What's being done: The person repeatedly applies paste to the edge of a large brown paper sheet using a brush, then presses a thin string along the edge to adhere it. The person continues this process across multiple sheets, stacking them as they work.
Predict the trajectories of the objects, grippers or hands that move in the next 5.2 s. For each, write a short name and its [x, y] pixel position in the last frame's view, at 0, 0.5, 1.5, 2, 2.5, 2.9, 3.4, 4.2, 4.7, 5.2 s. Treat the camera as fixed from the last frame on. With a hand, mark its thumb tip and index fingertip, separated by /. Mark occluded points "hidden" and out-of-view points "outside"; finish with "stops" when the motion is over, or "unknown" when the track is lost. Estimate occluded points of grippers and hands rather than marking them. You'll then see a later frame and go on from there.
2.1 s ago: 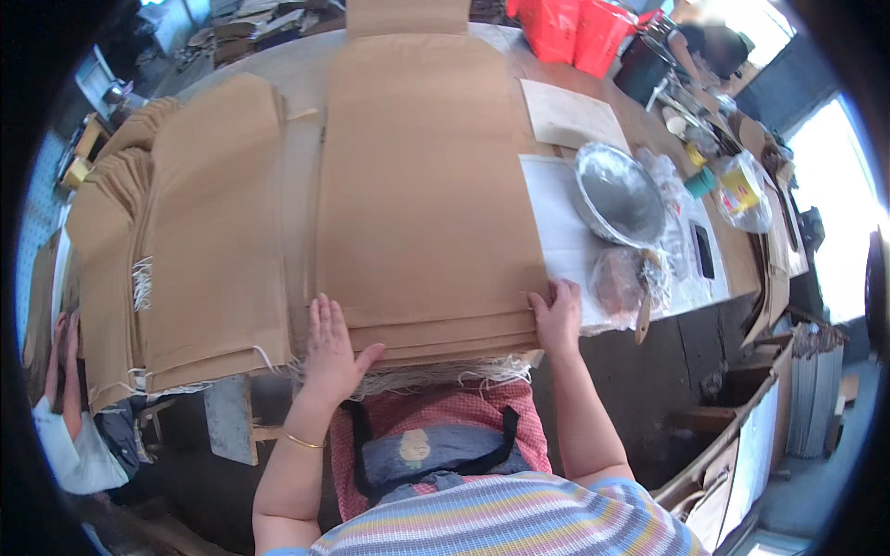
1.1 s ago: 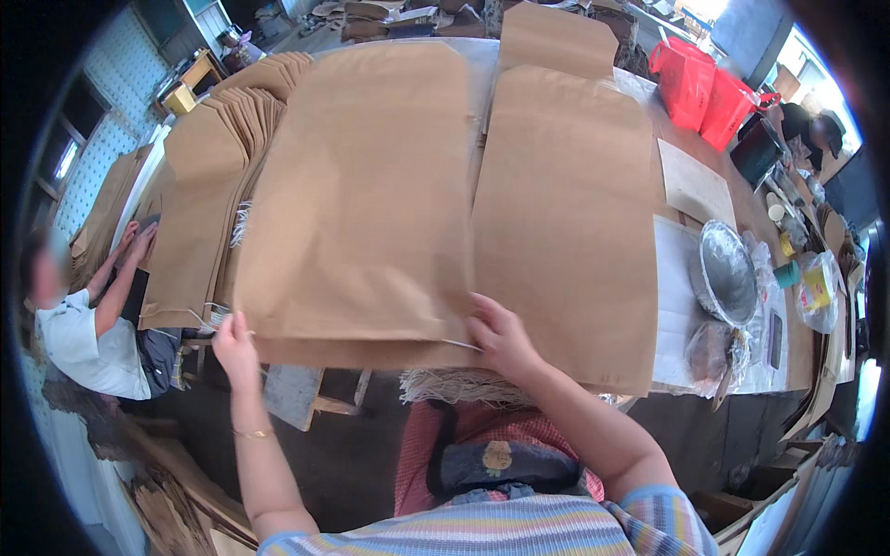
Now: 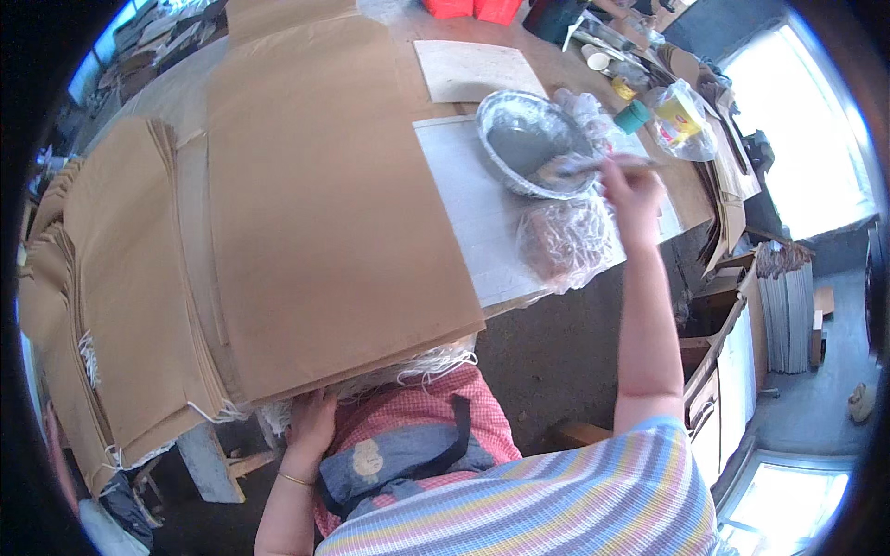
wooden-handled paste brush: [591, 165] [582, 161] [294, 375] [458, 299] [582, 261] stops
thin white string: hidden [382, 396] [338, 396] [364, 386] [378, 407] [369, 414] [366, 331] hidden hidden hidden
left hand: [331, 405]/[331, 390] [337, 424]/[336, 425] [297, 415]/[293, 412] [290, 417]/[289, 420] [303, 450]/[299, 449] [263, 428]/[257, 425] [263, 361]/[257, 356] [275, 359]/[265, 354] [316, 376]/[274, 337] [268, 368]/[243, 344]
right hand: [601, 165]/[602, 168] [577, 144]/[583, 164] [307, 369]/[303, 359] [450, 293]/[467, 295] [585, 287]/[569, 266] [472, 386]/[459, 381] [476, 302]/[484, 292] [444, 293]/[445, 286] [400, 343]/[418, 283] [461, 291]/[471, 268]

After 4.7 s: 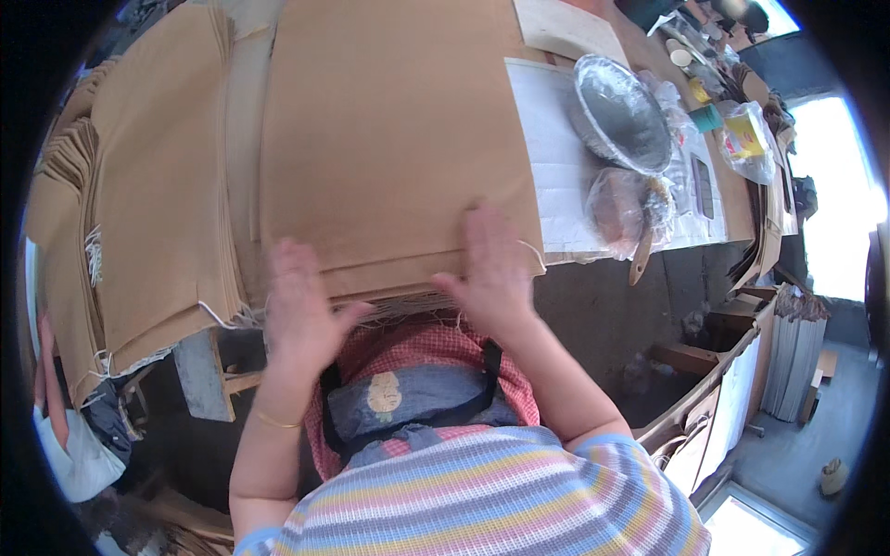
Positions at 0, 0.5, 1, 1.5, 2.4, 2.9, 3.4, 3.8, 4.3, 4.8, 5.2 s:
wooden-handled paste brush: [647, 236] [647, 236] [647, 236] [647, 236] [647, 236] [655, 220] [588, 266] [389, 257] [534, 230] [651, 217] [648, 229]
large brown paper sheet: [392, 132] [397, 116] [397, 110] [402, 127] [174, 178] [158, 174] stops
left hand: [345, 294]/[308, 244] [292, 278]/[268, 249] [293, 278]/[271, 248] [299, 304]/[282, 289] [112, 332]/[108, 342] [366, 322]/[362, 308] [357, 336]/[358, 321] [336, 350]/[334, 342] [333, 320]/[328, 322] [357, 320]/[356, 314] [360, 374]/[355, 374]
right hand: [446, 273]/[479, 212] [517, 232]/[533, 211] [523, 229]/[537, 213] [577, 252]/[567, 222] [272, 342]/[260, 303] [658, 248]/[654, 224] [608, 244]/[600, 244] [373, 250]/[378, 252] [521, 214]/[539, 229] [657, 234]/[656, 211] [446, 362]/[430, 340]

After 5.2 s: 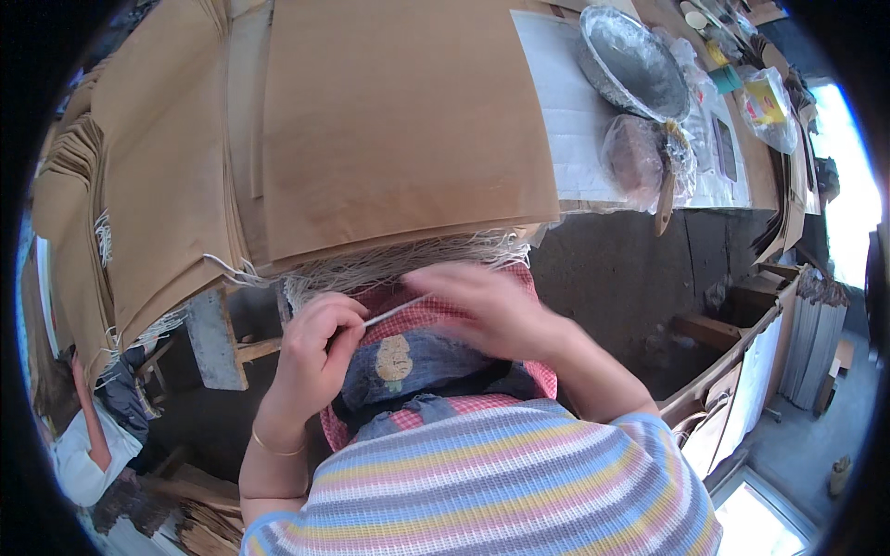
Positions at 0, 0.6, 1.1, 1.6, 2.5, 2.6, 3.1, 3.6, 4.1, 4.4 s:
large brown paper sheet: [400, 108] [400, 108] [400, 108] [392, 91] [392, 65] [392, 65] [382, 73] [144, 167] [158, 178] [158, 178]
thin white string: [398, 309] [421, 201] [426, 203] hidden hidden hidden hidden hidden hidden hidden
left hand: [361, 329]/[355, 327] [298, 228]/[294, 230] [303, 245]/[314, 224] [309, 217]/[295, 216] [342, 247]/[278, 202] [345, 244]/[281, 200] [308, 256]/[309, 267] [119, 332]/[129, 338] [121, 317]/[115, 317] [357, 314]/[357, 309]
right hand: [451, 313]/[433, 289] [543, 193]/[546, 187] [530, 199]/[552, 192] [507, 178]/[514, 169] [532, 183]/[551, 160] [537, 178]/[559, 156] [583, 201]/[576, 184] [268, 213]/[267, 197] [577, 225]/[540, 198] [679, 204]/[673, 172]

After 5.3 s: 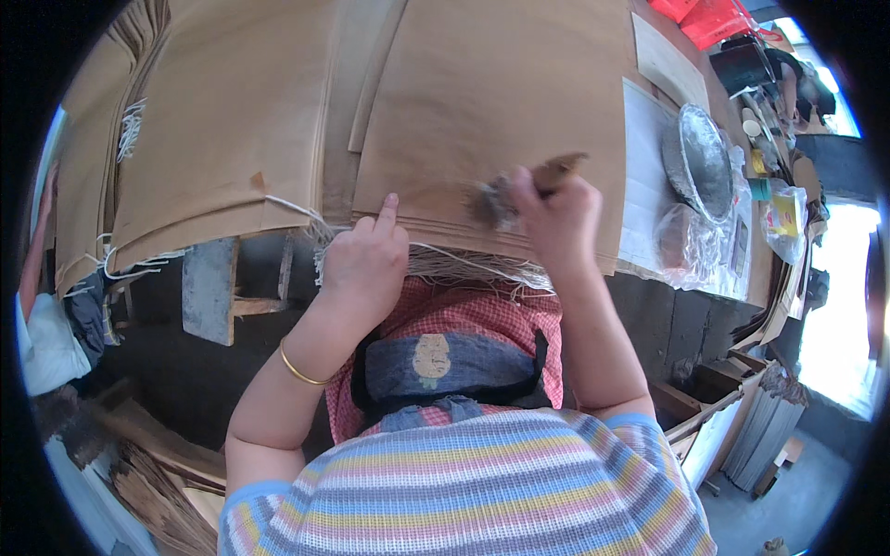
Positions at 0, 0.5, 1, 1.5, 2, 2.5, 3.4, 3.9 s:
wooden-handled paste brush: [526, 189] [630, 208] [702, 268] stops
large brown paper sheet: [498, 108] [498, 108] [498, 108] [498, 108] [498, 108] [508, 93] [521, 85] [523, 80]
thin white string: [466, 263] [476, 265] [520, 328] [522, 205] [518, 209] hidden hidden hidden
left hand: [385, 251]/[387, 244] [382, 243]/[376, 245] [450, 362]/[440, 357] [379, 183]/[376, 181] [385, 196]/[394, 181] [389, 197]/[387, 178] [413, 220]/[364, 152] [415, 217]/[364, 152]
right hand: [518, 175]/[532, 198] [634, 197]/[630, 206] [593, 315]/[601, 277] [615, 239]/[614, 232] [598, 249]/[614, 245] [584, 224]/[585, 213] [595, 224]/[618, 211] [597, 221]/[613, 216]

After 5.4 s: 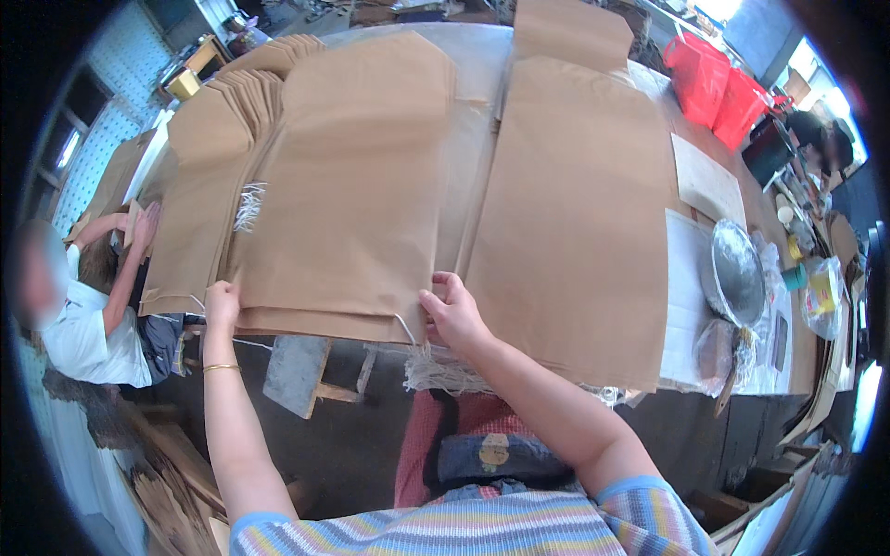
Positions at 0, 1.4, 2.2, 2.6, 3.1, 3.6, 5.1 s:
wooden-handled paste brush: [734, 370] [759, 302] [562, 336] [598, 337] [704, 351] [732, 377] [732, 377]
large brown paper sheet: [573, 222] [573, 222] [573, 222] [573, 222] [573, 222] [573, 222] [578, 241]
thin white string: hidden [531, 401] hidden hidden [540, 387] [540, 432] hidden
left hand: [230, 280]/[228, 291] [484, 403]/[485, 400] [471, 380]/[472, 376] [473, 379]/[472, 375] [466, 373]/[463, 372] [523, 426]/[519, 423] [481, 314]/[472, 306]
right hand: [422, 295]/[425, 283] [762, 291]/[759, 303] [556, 342]/[558, 333] [588, 337]/[592, 337] [706, 350]/[704, 343] [570, 441]/[567, 419] [635, 345]/[639, 337]

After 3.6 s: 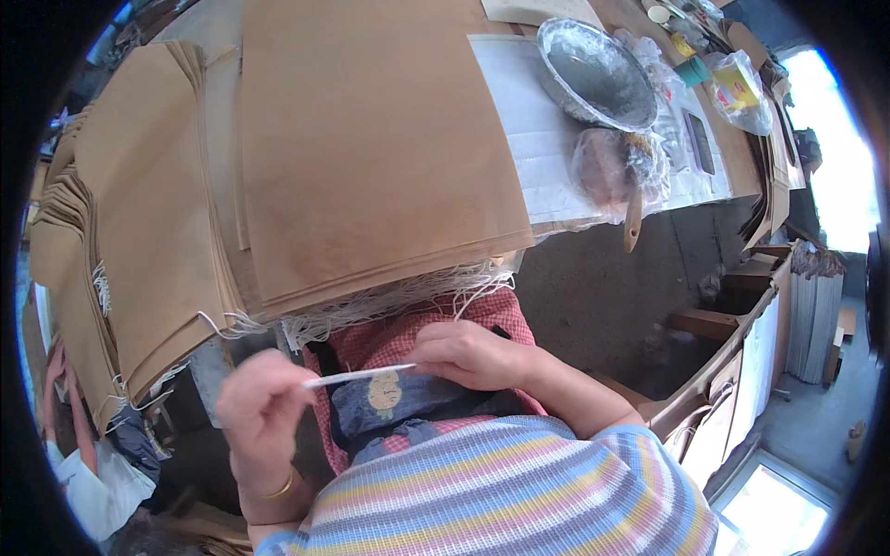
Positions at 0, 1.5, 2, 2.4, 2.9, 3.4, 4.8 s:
wooden-handled paste brush: [636, 195] [636, 195] [636, 195] [636, 195] [636, 195] [636, 195] [404, 235]
large brown paper sheet: [375, 146] [360, 122] [362, 119] [359, 112] [325, 137] [138, 228] [144, 225]
left hand: [312, 387]/[309, 384] [288, 259]/[276, 256] [340, 290]/[275, 241] [317, 280]/[258, 244] [255, 325]/[256, 336] [115, 366]/[120, 373] [323, 362]/[325, 355]
right hand: [434, 354]/[410, 334] [484, 200]/[486, 188] [454, 233]/[490, 178] [498, 199]/[514, 174] [513, 215]/[508, 204] [238, 273]/[236, 244] [398, 216]/[400, 218]

